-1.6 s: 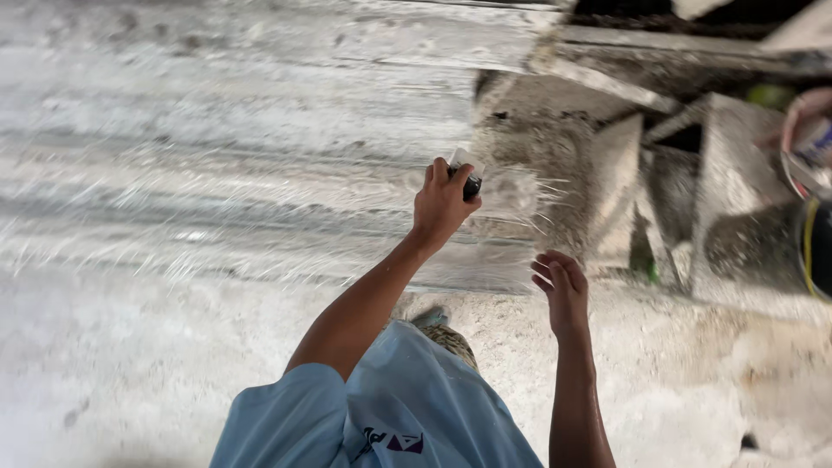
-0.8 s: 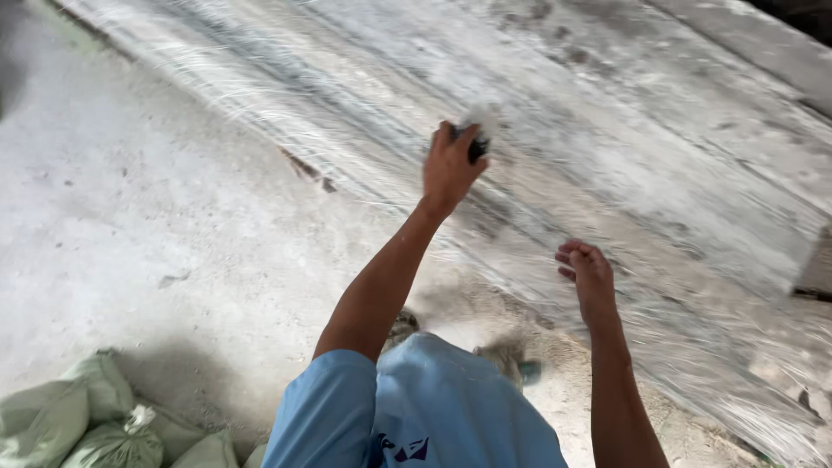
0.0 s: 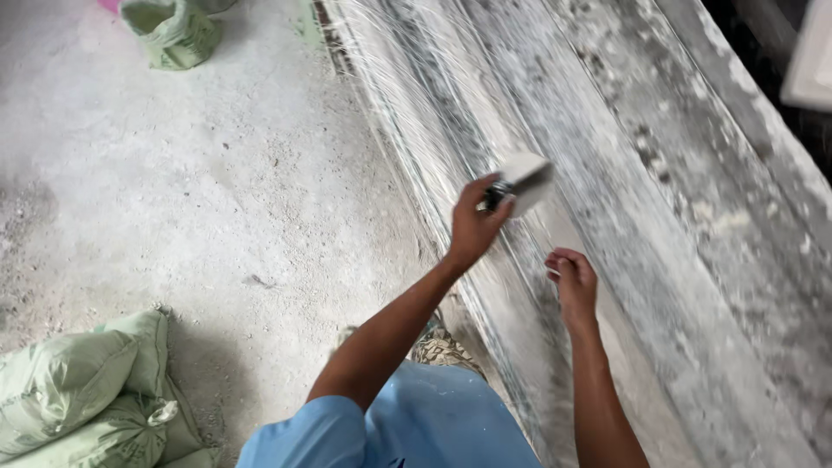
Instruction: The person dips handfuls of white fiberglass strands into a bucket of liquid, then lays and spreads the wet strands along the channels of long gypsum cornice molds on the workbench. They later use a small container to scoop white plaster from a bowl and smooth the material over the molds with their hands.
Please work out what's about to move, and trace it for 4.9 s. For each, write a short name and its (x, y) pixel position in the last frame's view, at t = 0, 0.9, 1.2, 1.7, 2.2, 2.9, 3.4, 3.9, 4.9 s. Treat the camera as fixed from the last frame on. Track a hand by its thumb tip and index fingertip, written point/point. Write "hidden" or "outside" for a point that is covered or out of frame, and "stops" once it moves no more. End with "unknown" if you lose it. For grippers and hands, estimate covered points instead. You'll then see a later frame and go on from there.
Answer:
small rectangular scoop with black handle: (519, 183) (281, 26) outside outside outside outside outside outside (433, 135)
left hand: (509, 203)/(497, 174) (262, 36)/(269, 42) outside outside outside outside outside outside (438, 121)/(454, 112)
right hand: (561, 254)/(555, 245) (370, 63)/(366, 62) (373, 12)/(369, 11) outside (345, 28)/(348, 26) (385, 78)/(388, 74) (405, 175)/(409, 169) (373, 155)/(379, 149) (385, 303)/(395, 298)

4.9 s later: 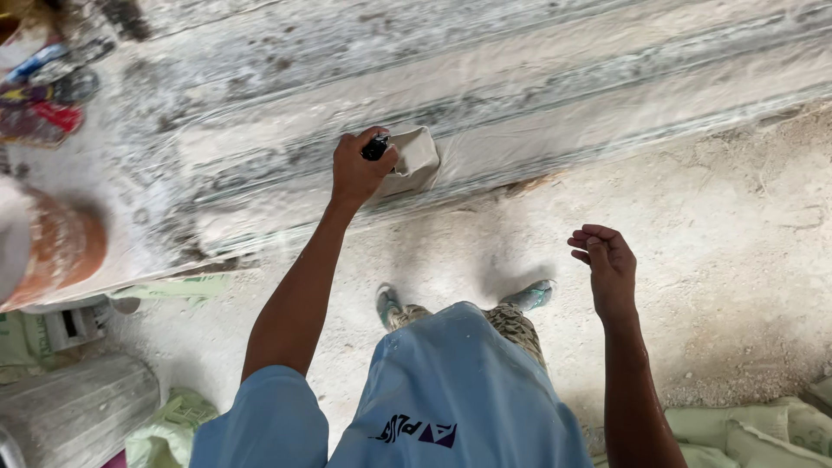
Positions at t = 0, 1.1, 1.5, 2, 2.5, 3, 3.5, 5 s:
small rectangular scoop with black handle: (407, 159) outside outside outside outside outside outside (281, 106)
left hand: (396, 149)/(385, 130) outside outside outside outside outside outside (293, 115)/(249, 98)
right hand: (594, 240)/(586, 229) outside outside outside outside outside outside (375, 100)/(358, 82)

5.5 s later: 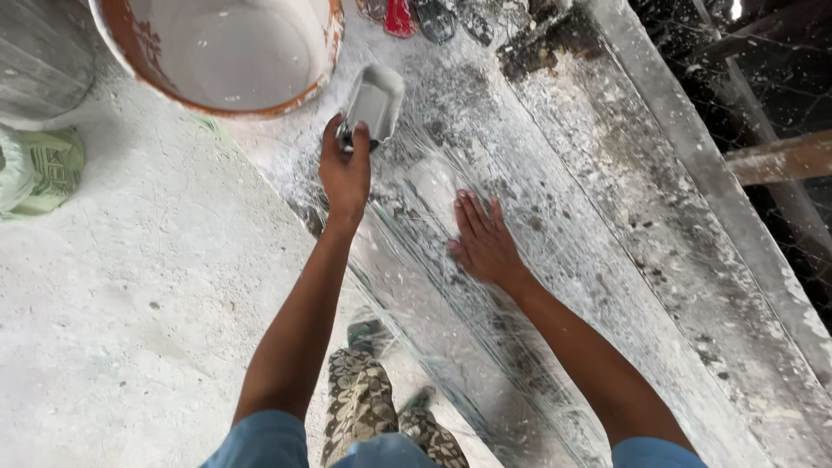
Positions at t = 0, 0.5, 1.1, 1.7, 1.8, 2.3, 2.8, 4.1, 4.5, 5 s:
small rectangular scoop with black handle: (373, 105) (347, 89) (346, 105) stops
left hand: (366, 124)/(346, 112) (345, 105)/(310, 110) (428, 326)/(394, 295) outside outside outside outside outside outside outside
right hand: (450, 241)/(459, 201) (422, 190)/(429, 150) (507, 306)/(506, 267) outside/(638, 441) outside/(654, 462) outside outside outside outside outside

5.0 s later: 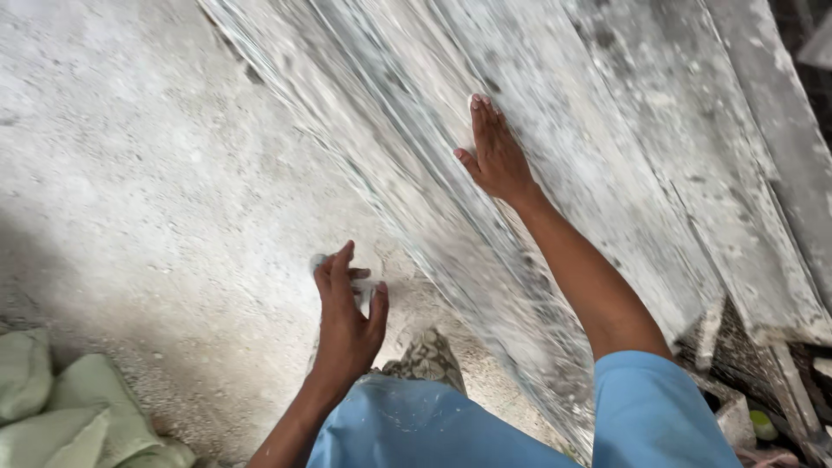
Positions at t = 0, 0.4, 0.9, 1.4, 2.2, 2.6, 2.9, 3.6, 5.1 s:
left hand: (381, 286)/(349, 243) (210, 117)/(154, 61) outside outside outside outside outside outside (122, 123)/(54, 62)
right hand: (455, 150)/(476, 101) outside outside outside outside outside outside outside (349, 95)/(348, 49)

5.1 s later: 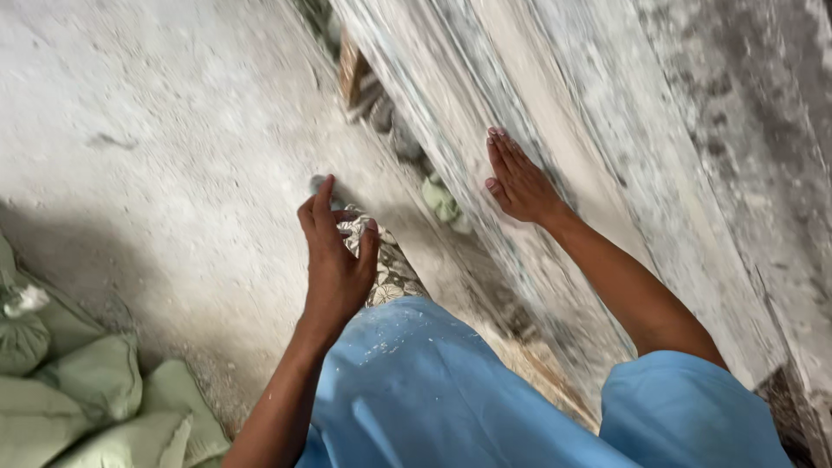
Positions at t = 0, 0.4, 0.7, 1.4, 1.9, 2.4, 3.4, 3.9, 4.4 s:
left hand: (374, 228)/(334, 181) (490, 380)/(468, 338) (564, 448)/(545, 415) outside outside outside (407, 322)/(369, 285) (284, 89)/(239, 49) outside
right hand: (490, 180)/(494, 141) (564, 307)/(566, 273) (610, 386)/(612, 354) outside/(656, 442) (635, 452)/(648, 422) (602, 413)/(624, 387) (451, 159)/(471, 109) outside outside

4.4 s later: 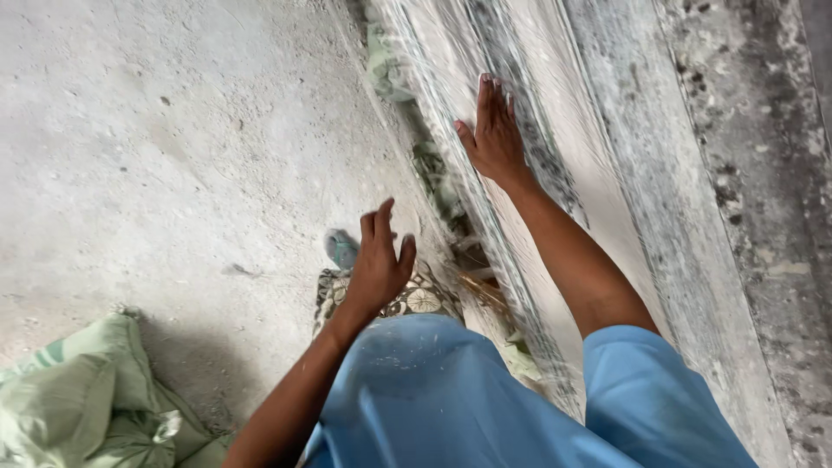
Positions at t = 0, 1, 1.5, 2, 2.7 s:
left hand: (410, 237)/(390, 198) (320, 17)/outside outside outside outside
right hand: (449, 117)/(482, 67) outside outside outside (404, 28)/(449, 43)

